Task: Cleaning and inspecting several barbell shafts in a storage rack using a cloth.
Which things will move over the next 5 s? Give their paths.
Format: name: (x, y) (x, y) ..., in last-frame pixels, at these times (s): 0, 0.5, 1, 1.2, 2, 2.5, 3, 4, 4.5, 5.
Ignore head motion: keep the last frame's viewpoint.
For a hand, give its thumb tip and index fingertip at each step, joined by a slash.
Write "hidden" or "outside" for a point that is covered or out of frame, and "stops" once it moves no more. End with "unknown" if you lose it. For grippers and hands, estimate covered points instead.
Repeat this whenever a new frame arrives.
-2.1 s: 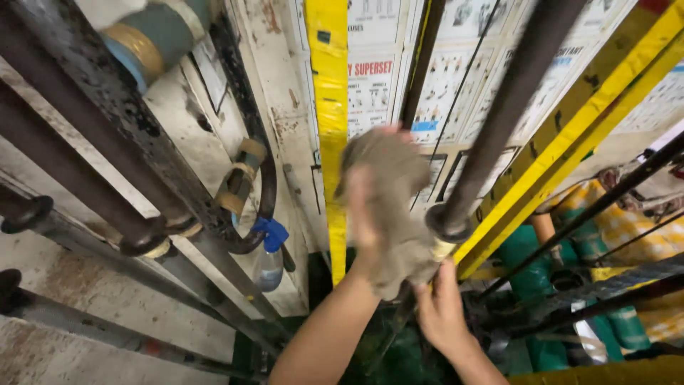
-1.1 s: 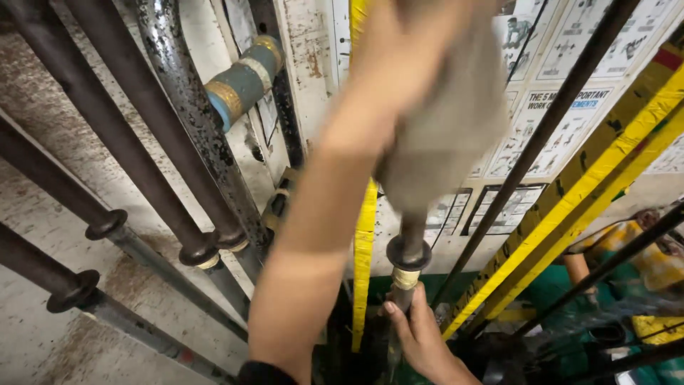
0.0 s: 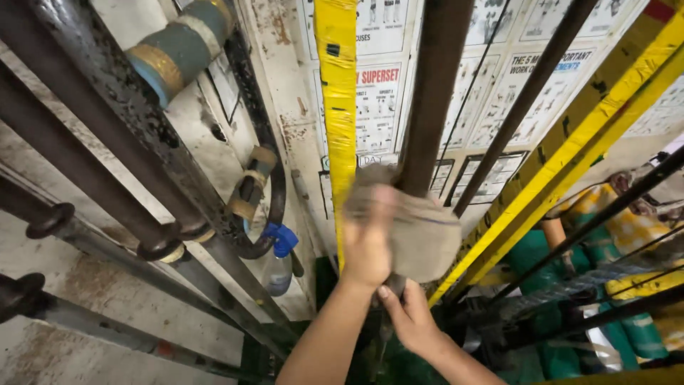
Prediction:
grey-brown cloth: (415, 230) (392, 267) (382, 321) (379, 347) (399, 286) (382, 327) (398, 343) (388, 287) (384, 310) (374, 327)
barbell with cream tape band: (404, 241) (393, 246) (420, 234) (445, 228) (411, 232) (386, 240) (381, 251) (411, 247) (418, 257) (401, 227)
left hand: (378, 204)/(394, 207) (417, 265)/(397, 242) (405, 329)/(391, 314) (388, 361)/(379, 337) (422, 284)/(404, 270) (398, 324)/(379, 305) (392, 323)/(392, 314) (389, 313)/(404, 298) (367, 317)/(385, 309) (381, 321)/(376, 294)
right hand: (384, 289)/(382, 292) (388, 304)/(386, 279) (376, 305)/(392, 271) (393, 286)/(397, 279) (405, 320)/(394, 298) (379, 341)/(394, 310) (404, 350)/(403, 327) (405, 278)/(408, 243) (364, 315)/(376, 297) (366, 333)/(364, 315)

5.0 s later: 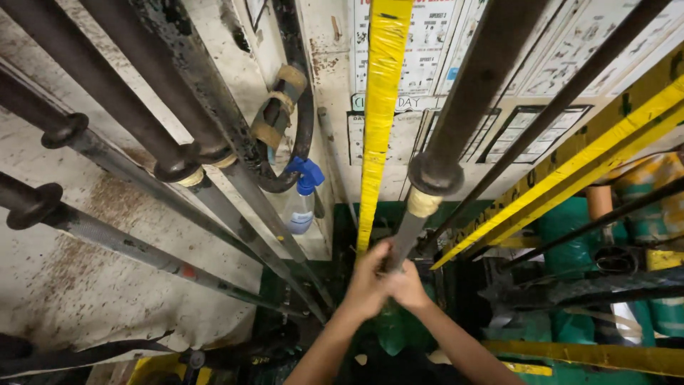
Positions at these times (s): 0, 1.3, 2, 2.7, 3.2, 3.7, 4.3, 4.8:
grey-brown cloth: (391, 273) (358, 316) (333, 302) (340, 285) (332, 284) (326, 288) (299, 261) (274, 290)
barbell with cream tape band: (435, 175) (167, 63) (168, 196) (216, 189) (205, 187) (198, 185) (212, 186) (195, 170)
left hand: (403, 268)/(400, 242) (295, 251)/(329, 255) (245, 279)/(274, 283) (264, 249)/(286, 262) (267, 242)/(265, 255) (266, 244)/(226, 232) (270, 247)/(236, 231) (216, 259)/(203, 240)
right hand: (382, 277)/(382, 260) (350, 323)/(356, 315) (327, 307)/(326, 298) (336, 294)/(334, 281) (327, 293)/(323, 280) (322, 296)/(317, 278) (294, 274)/(288, 248) (259, 289)/(249, 264)

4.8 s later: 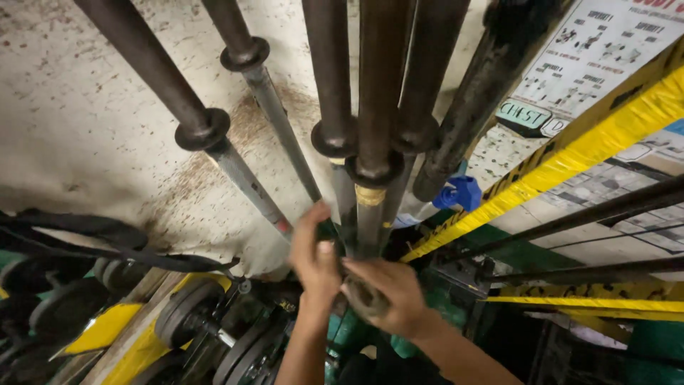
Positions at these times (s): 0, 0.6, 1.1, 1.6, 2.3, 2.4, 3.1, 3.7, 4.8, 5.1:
grey-brown cloth: (364, 296) (357, 271) (360, 274) (370, 319) (459, 351) (473, 351) (525, 355) (520, 331) (564, 377) (548, 382)
barbell with red-marked grey shaft: (202, 129) (200, 141) (200, 218) (266, 196) (535, 264) (571, 264) (600, 254) (579, 265) (552, 228) (594, 285)
left hand: (327, 241)/(317, 212) (285, 225)/(299, 235) (293, 262)/(308, 266) (331, 308)/(343, 305) (467, 330)/(456, 337) (483, 328)/(475, 333) (518, 312)/(505, 320) (544, 335)/(539, 320) (558, 325)/(549, 304) (574, 360)/(566, 339)
right hand: (349, 286)/(352, 259) (348, 280)/(342, 236) (346, 279)/(345, 237) (357, 323)/(349, 283) (438, 349)/(443, 331) (452, 346)/(459, 327) (516, 366)/(543, 345) (536, 335)/(576, 324) outside/(580, 377) outside/(554, 375)

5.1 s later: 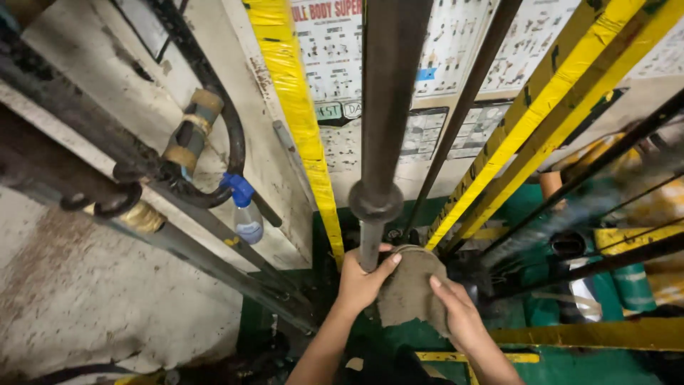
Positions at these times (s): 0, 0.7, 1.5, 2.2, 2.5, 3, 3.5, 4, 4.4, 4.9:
grey-brown cloth: (410, 287) (405, 249) (321, 276) (287, 283) (287, 272) (313, 239) (354, 228) (389, 243) (397, 240) (395, 264)
barbell with red-marked grey shaft: (376, 201) (415, 203) (371, 234) (311, 233) (307, 220) (344, 198) (377, 184) (419, 188) (449, 207) (421, 210)
left hand: (398, 260)/(391, 248) (370, 263)/(400, 258) (324, 250)/(354, 236) (285, 285)/(289, 213) (277, 269)/(289, 204) (294, 233)/(308, 199) (346, 242)/(355, 221) (380, 239)/(381, 213) (387, 239)/(403, 229) (399, 261)/(402, 263)
right hand: (434, 279)/(415, 279) (400, 262)/(422, 210) (315, 262)/(333, 243) (283, 273)/(287, 246) (286, 259)/(288, 231) (311, 228)/(322, 208) (353, 229)/(352, 178) (421, 219)/(398, 167) (396, 249)/(411, 227) (373, 244)/(388, 217)

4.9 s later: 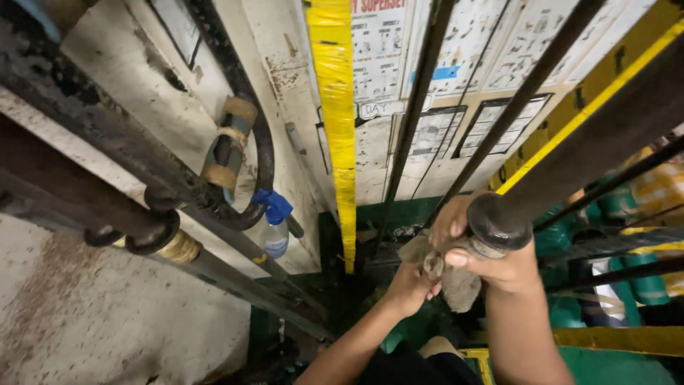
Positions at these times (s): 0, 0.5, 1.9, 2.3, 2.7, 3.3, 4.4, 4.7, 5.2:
grey-brown cloth: (449, 273) (440, 268) (402, 253) (405, 264) (409, 276) (414, 257) (423, 265) (419, 271) (420, 277)
barbell with red-marked grey shaft: (499, 222) (456, 214) (453, 221) (428, 233) (425, 230) (452, 217) (458, 226) (451, 237) (466, 253)
left hand: (442, 267)/(441, 268) (402, 261)/(403, 251) (373, 253)/(396, 235) (415, 287)/(400, 206) (386, 299)/(396, 225) (431, 270)/(427, 238) (457, 279)/(448, 253) (447, 273)/(438, 247) (445, 289)/(433, 269)
right hand: (449, 260)/(458, 229) (450, 267)/(439, 231) (392, 257)/(406, 226) (380, 278)/(387, 243) (425, 274)/(381, 212) (417, 238)/(423, 205) (409, 272)/(419, 227) (426, 270)/(432, 242) (410, 287)/(419, 261)

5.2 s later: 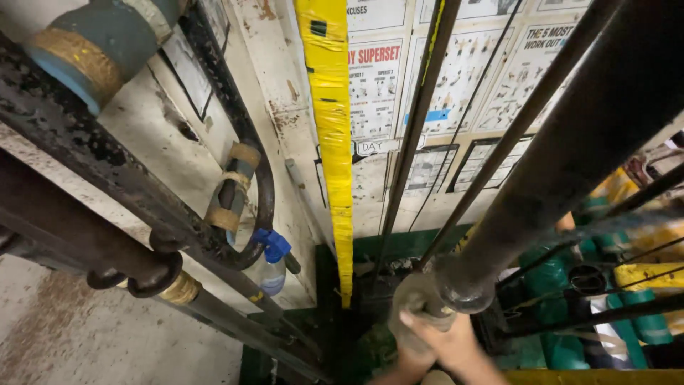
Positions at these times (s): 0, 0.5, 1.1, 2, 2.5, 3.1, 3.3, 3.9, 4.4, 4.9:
grey-brown cloth: (419, 310) (429, 302) (415, 310) (400, 319) (410, 269) (406, 259) (462, 239) (496, 240) (507, 239) (510, 245)
barbell with red-marked grey shaft: (464, 284) (492, 228) (465, 212) (419, 193) (422, 214) (429, 224) (441, 221) (443, 229) (455, 223) (477, 251)
left hand: (445, 321)/(432, 301) (433, 308)/(434, 235) (477, 265)/(463, 244) (429, 255)/(411, 268) (417, 286)/(410, 248) (434, 308)/(432, 266) (449, 294)/(441, 272) (458, 280)/(455, 250) (463, 286)/(454, 249) (470, 304)/(457, 303)
right hand: (408, 321)/(417, 293) (413, 315)/(415, 286) (420, 265)/(429, 244) (386, 325)/(391, 310) (394, 279)/(397, 259) (405, 255)/(422, 218) (486, 238)/(481, 228) (506, 316)/(498, 244) (503, 331)/(508, 248) (459, 257)/(494, 206)

